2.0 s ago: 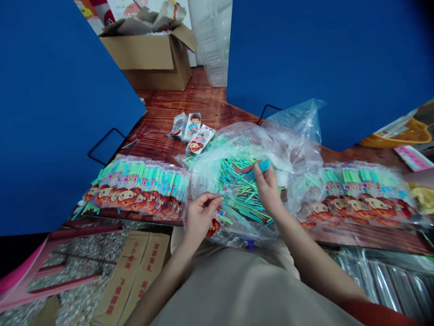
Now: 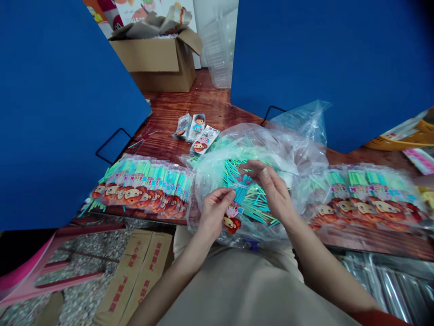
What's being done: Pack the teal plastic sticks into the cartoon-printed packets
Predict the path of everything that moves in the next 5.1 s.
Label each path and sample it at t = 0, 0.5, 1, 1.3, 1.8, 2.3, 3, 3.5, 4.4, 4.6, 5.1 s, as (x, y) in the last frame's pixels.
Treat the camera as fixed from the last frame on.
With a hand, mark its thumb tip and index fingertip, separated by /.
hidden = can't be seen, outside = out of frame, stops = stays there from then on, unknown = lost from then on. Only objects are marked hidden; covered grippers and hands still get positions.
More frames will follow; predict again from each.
cartoon girl packet: (235, 210) (237, 208) (250, 198) (235, 193) (233, 200) (234, 199) (234, 195) (232, 196) (230, 199) stops
bunch of teal sticks: (239, 196) (241, 198) (260, 182) (238, 187) (235, 188) (236, 187) (236, 185) (234, 185) (230, 191) stops
left hand: (237, 192)/(234, 193) (239, 192)/(235, 194) (216, 182)/(227, 180) (246, 205)/(238, 190) (242, 197)/(233, 201) (245, 199)/(234, 202) (244, 195)/(234, 196) (238, 195)/(231, 197) (235, 192)/(229, 192) stops
right hand: (256, 176)/(242, 167) (245, 188)/(242, 185) (267, 166)/(267, 171) (246, 175)/(251, 179) (235, 187)/(240, 176) (239, 186)/(242, 183) (235, 191)/(239, 163) (232, 191)/(239, 162) (237, 188)/(239, 165) stops

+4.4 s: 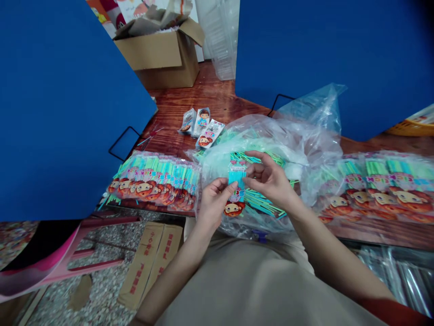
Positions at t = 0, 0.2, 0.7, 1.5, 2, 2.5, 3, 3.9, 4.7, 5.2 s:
cartoon girl packet: (235, 191) (236, 191) (236, 192) (239, 193) (239, 193) (227, 194) (216, 196) (233, 197) (236, 198) (237, 198)
bunch of teal sticks: (236, 183) (237, 184) (238, 184) (241, 184) (242, 184) (229, 188) (218, 189) (237, 191) (240, 192) (242, 192)
single teal stick: hidden hidden hidden hidden hidden hidden (238, 167) (255, 160) (255, 165) (254, 169)
left hand: (240, 184)/(235, 184) (240, 184)/(235, 184) (240, 185)/(237, 184) (242, 186)/(239, 187) (240, 186)/(240, 188) (226, 184)/(225, 188) (215, 186)/(212, 186) (234, 185)/(232, 188) (237, 186)/(235, 189) (239, 186)/(237, 189)
right hand: (242, 180)/(245, 156) (242, 179)/(245, 155) (240, 179)/(244, 156) (241, 180)/(243, 158) (239, 180)/(244, 157) (265, 158)/(266, 150) (239, 170)/(236, 165) (252, 159)/(267, 143) (256, 160)/(270, 147) (257, 164)/(267, 154)

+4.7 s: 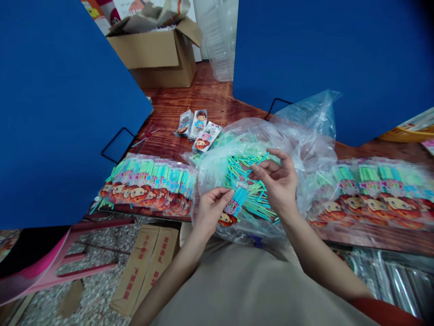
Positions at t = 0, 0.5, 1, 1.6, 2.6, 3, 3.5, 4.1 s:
single teal stick: (252, 172) (251, 176) (245, 185) hidden hidden hidden hidden hidden
right hand: (254, 167)/(268, 153) (255, 171)/(265, 161) (248, 176)/(251, 176) (253, 183)/(252, 181) (250, 191)/(252, 184) (248, 193)/(249, 184) (249, 193)/(248, 186) (250, 191)/(250, 180)

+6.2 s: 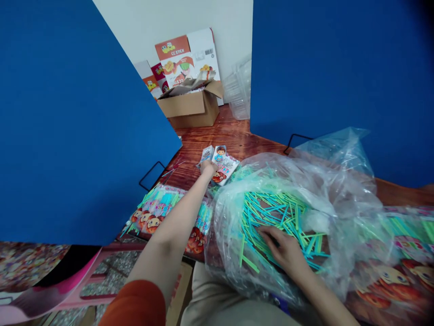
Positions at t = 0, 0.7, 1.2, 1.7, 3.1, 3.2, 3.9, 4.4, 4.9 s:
cartoon girl packet: (224, 169) (259, 265) outside outside (251, 324) (250, 320) (221, 171) (227, 170) (228, 169)
left hand: (222, 166)/(217, 166) (263, 251)/(257, 257) (273, 324)/(269, 317) (265, 313)/(258, 295) (258, 296)/(256, 303) (255, 291)/(253, 297) (223, 169)/(219, 170) (228, 171)/(220, 167) (231, 161)/(228, 163)
right hand: (264, 235)/(257, 233) (279, 241)/(277, 225) (280, 305)/(282, 300) (266, 319)/(269, 311) (264, 267)/(268, 271) (264, 266)/(265, 265) (254, 250)/(252, 247) (252, 251)/(249, 254) (251, 251)/(248, 254)

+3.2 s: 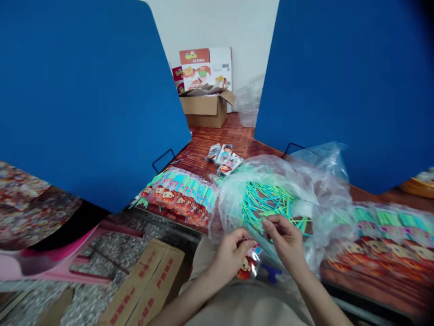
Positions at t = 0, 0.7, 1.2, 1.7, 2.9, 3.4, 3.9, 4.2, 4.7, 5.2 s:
cartoon girl packet: (250, 260) (228, 162) (232, 164) (232, 163) hidden hidden hidden hidden hidden hidden
stack of cartoon girl packets: (230, 165) (230, 165) (230, 165) (233, 163) (240, 151) stops
stack of cartoon boy packets: (214, 152) (214, 152) (214, 152) (214, 152) (214, 152) (212, 151) (210, 150) (220, 146) (247, 196) (257, 232)
left hand: (255, 241)/(252, 247) (230, 161)/(226, 161) (232, 165)/(225, 162) (236, 157)/(233, 159) (237, 150)/(236, 147) (214, 151)/(208, 152) (211, 144)/(210, 148) (220, 147)/(214, 147) (247, 196)/(241, 192) (245, 210)/(254, 222)
right hand: (264, 222)/(263, 225) (253, 221)/(250, 222) (251, 223)/(247, 227) (250, 224)/(246, 228) unknown

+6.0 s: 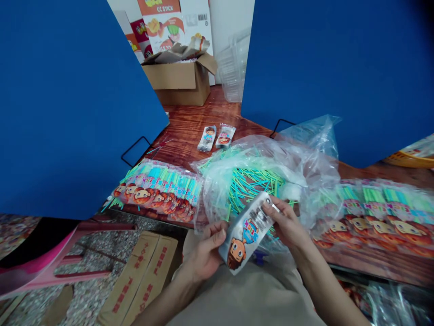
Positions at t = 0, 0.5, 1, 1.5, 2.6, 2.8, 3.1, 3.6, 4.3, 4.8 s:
stack of cartoon boy packets: (249, 232) (245, 222) (244, 225) (235, 231) (235, 227) (234, 225) (236, 224) (215, 221) (213, 211) (222, 202)
thin rubber band: (239, 226) (223, 231) (224, 246) hidden hidden hidden hidden hidden hidden hidden
large clear plastic bag of sticks: (267, 192) (267, 192) (267, 192) (267, 192) (267, 192) (267, 192) (267, 192) (267, 192) (260, 192) (263, 180)
left hand: (226, 232)/(222, 240) (217, 236)/(207, 246) (225, 263)/(213, 267) (207, 250)/(204, 259) (165, 263)/(165, 255) (176, 254)/(178, 246) (190, 247)/(184, 230) (224, 216)/(220, 212) (217, 204)/(214, 201) (227, 195)/(224, 191)
right hand: (262, 204)/(257, 204) (260, 205)/(259, 200) (260, 208)/(259, 204) (252, 225)/(256, 214) (250, 220)/(251, 209) (248, 218)/(250, 208) (248, 218)/(247, 208) (252, 166)/(244, 157) (267, 147)/(270, 147) (271, 120)/(270, 123)

